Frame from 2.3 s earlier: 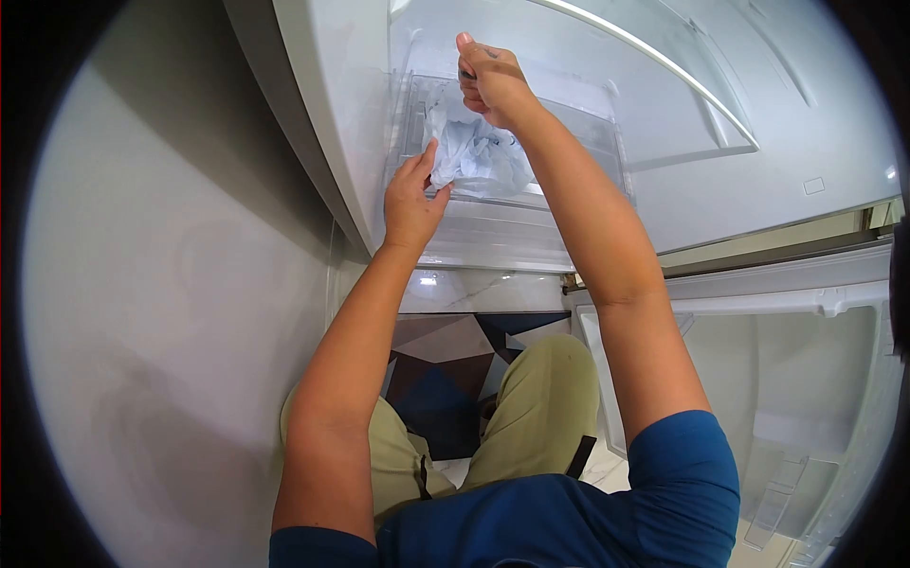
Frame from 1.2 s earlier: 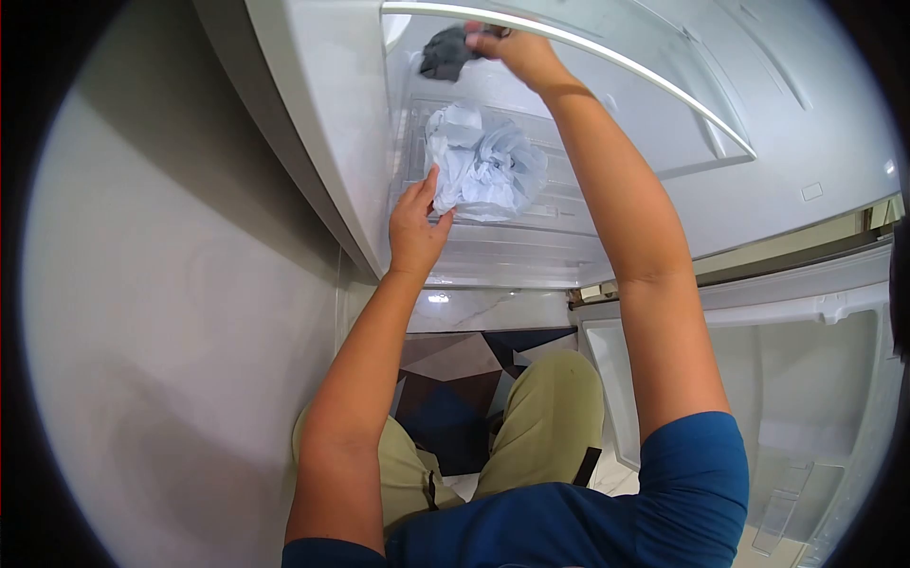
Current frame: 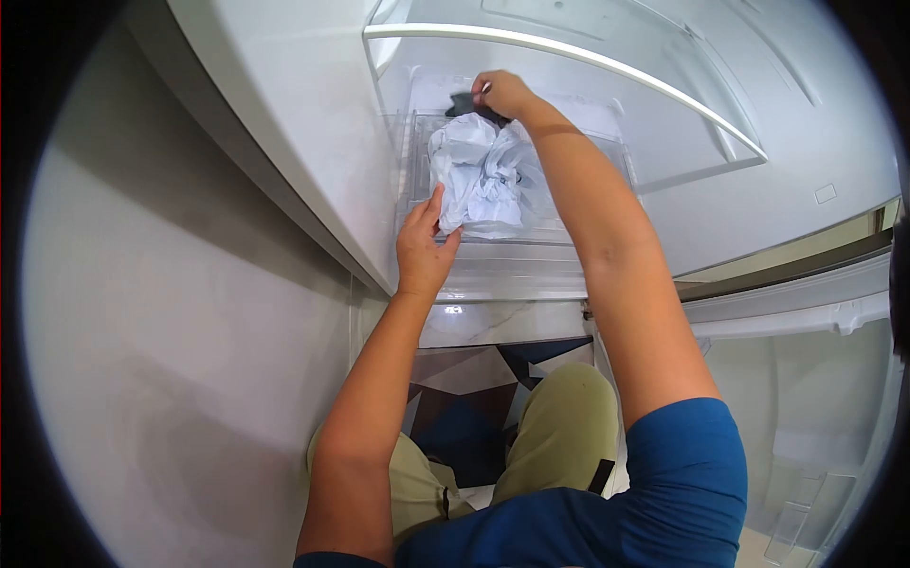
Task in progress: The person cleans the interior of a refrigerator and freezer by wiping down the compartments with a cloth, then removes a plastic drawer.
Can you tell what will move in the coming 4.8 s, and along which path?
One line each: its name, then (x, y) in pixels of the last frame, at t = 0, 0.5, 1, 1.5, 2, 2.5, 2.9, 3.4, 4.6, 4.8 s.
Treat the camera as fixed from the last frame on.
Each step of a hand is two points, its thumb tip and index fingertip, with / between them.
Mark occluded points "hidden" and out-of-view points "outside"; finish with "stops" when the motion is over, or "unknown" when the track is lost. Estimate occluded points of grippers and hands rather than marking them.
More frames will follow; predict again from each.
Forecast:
crumpled pale blue paper towel: (479, 176) (479, 176) (487, 179) (488, 178) (489, 178) (492, 170) (480, 175) (492, 179) (791, 322) hidden
dark gray cloth: (473, 106) (474, 105) (502, 113) (541, 125) (566, 150) (557, 173) (513, 165) (511, 155) hidden hidden
left hand: (456, 230)/(443, 184) (464, 233)/(448, 184) (463, 226)/(454, 203) (461, 220)/(451, 199) (458, 215)/(442, 175) (476, 191)/(425, 147) (473, 185)/(449, 139) (499, 155)/(462, 107) unknown
right hand: (471, 100)/(476, 95) (479, 119)/(467, 117) (515, 127)/(501, 118) (552, 133)/(545, 122) (564, 131)/(561, 141) (523, 160)/(520, 143) (497, 223)/(509, 131) (492, 176)/(488, 134) unknown

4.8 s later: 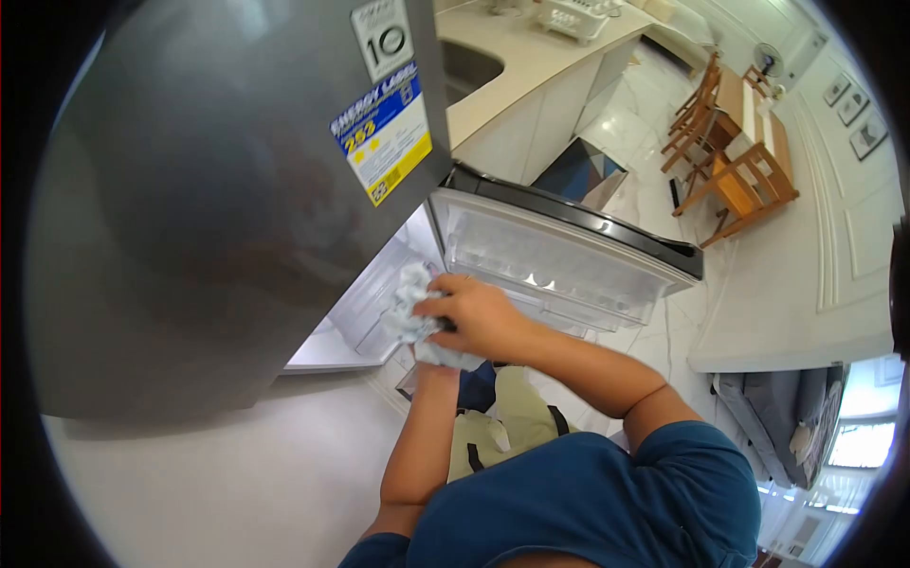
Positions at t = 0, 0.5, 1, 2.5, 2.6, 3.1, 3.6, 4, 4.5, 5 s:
crumpled pale blue paper towel: (417, 315) (502, 52) (451, 79) (451, 79) (451, 79) (451, 79) (451, 79) hidden hidden hidden
dark gray cloth: (444, 324) (538, 22) (490, 43) (461, 15) (466, 20) (496, 52) (448, 123) (554, 114) (428, 310) (390, 280)
left hand: (431, 287)/(458, 257) (487, 73)/(498, 65) (464, 71)/(462, 81) (444, 58)/(432, 71) (446, 60)/(434, 73) (486, 51)/(474, 56) (526, 65)/(500, 55) (548, 128)/(512, 106) (419, 335)/(401, 331) (372, 351)/(359, 346)
right hand: (461, 326)/(443, 300) (526, 35)/(520, 17) (492, 24)/(486, 32) outside/(451, 5) (445, 30)/(452, 39) (504, 32)/(500, 37) (451, 129)/(447, 107) (557, 84)/(525, 94) (420, 292)/(425, 293) (386, 290)/(386, 270)

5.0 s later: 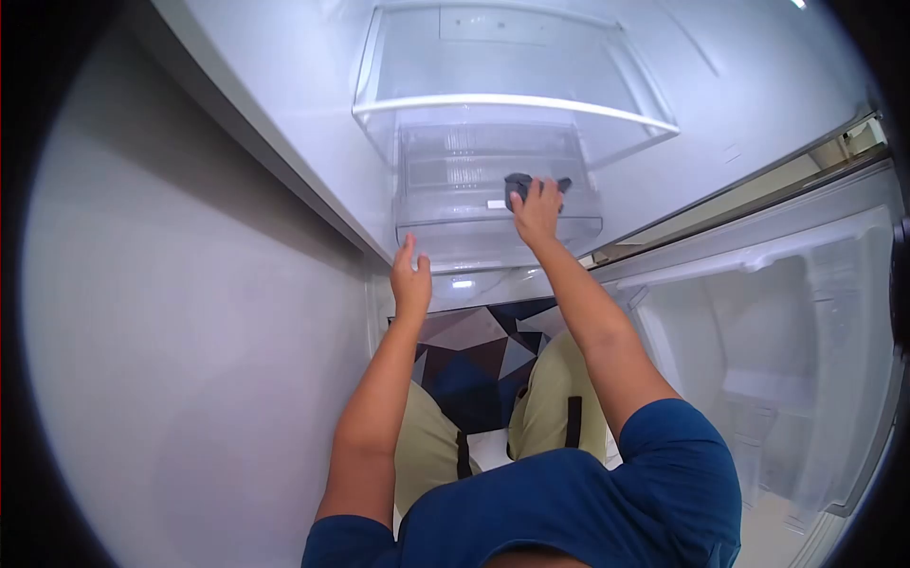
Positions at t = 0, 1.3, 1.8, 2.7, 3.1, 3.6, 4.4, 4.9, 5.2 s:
dark gray cloth: (526, 190) (400, 151) (402, 155) (431, 128) (434, 131) (509, 128) (563, 125) stops
right hand: (510, 196)/(534, 175) (399, 167)/(402, 146) (404, 174)/(406, 166) (436, 132)/(431, 127) (442, 136)/(432, 132) (515, 133)/(507, 128) (561, 126)/(565, 121) (548, 134)/(556, 131) (556, 137)/(556, 131)

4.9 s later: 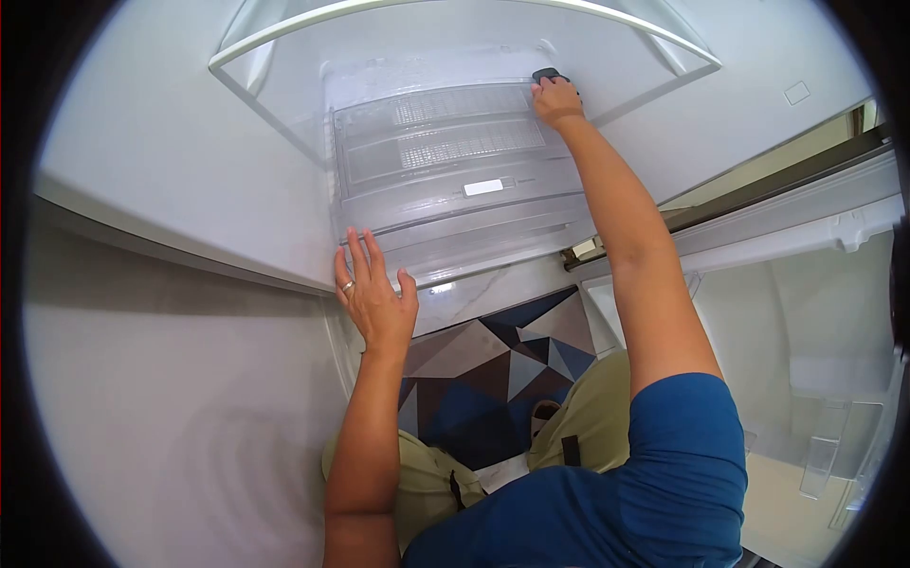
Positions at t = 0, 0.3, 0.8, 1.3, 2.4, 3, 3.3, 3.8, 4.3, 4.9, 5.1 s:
dark gray cloth: (547, 77) (546, 76) (485, 89) (371, 105) (350, 151) (436, 164) (556, 146) (551, 93) (553, 121) hidden hidden
left hand: (397, 275)/(364, 231) (398, 276)/(370, 232) (402, 276)/(368, 232) (401, 277)/(366, 235) (401, 279)/(366, 237) (400, 277)/(367, 235) (401, 277)/(368, 234) (401, 277)/(369, 234) (398, 247)/(373, 228) unknown
right hand: (533, 88)/(542, 85) (543, 91)/(542, 85) (453, 83)/(447, 81) (344, 112)/(335, 104) (358, 144)/(333, 135) (449, 178)/(451, 166) (558, 158)/(566, 151) (541, 98)/(559, 94) (568, 104)/(564, 94) unknown

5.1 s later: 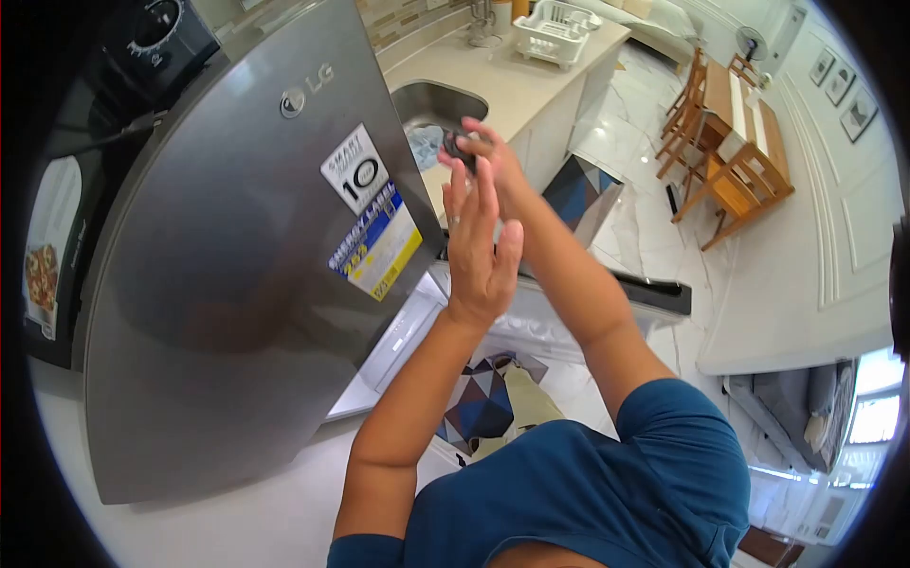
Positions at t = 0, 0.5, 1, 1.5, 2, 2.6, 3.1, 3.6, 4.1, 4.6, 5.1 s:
dark gray cloth: (459, 148) (410, 64) (417, 141) (432, 259) (454, 395) (394, 334) (397, 289) (338, 327) (374, 290) (354, 334) (384, 299)
left hand: (510, 227)/(475, 165) (485, 197)/(468, 166) (477, 177)/(458, 151) (487, 211)/(470, 179) (451, 394)/(434, 375) (379, 361)/(360, 364) (384, 372)/(367, 371) stops
right hand: (460, 149)/(457, 131) (398, 64)/(398, 73) (387, 42)/(390, 55) (421, 91)/(419, 111) (436, 363)/(440, 362) (388, 321)/(400, 304) (378, 294)/(384, 274) (327, 342)/(326, 324) (359, 299)/(357, 285) (347, 348)/(344, 341) (368, 314)/(372, 295)

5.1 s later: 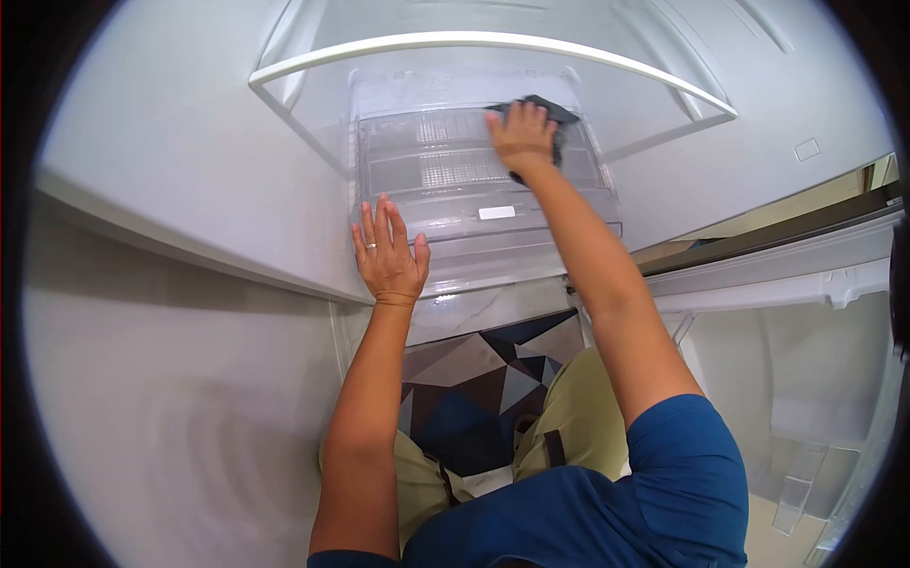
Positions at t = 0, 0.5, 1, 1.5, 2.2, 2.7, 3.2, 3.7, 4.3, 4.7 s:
dark gray cloth: (537, 125) (414, 151) (575, 144) (581, 155) (537, 109) (561, 111) (586, 150) (568, 132) (429, 127) (409, 135)
right hand: (487, 116)/(519, 103) (379, 181)/(379, 162) (561, 139)/(569, 139) (581, 147)/(586, 143) (529, 101)/(536, 98) (555, 106)/(562, 106) (588, 149)/(591, 151) (566, 123)/(578, 112) (378, 125)/(378, 120) (370, 158)/(361, 156)

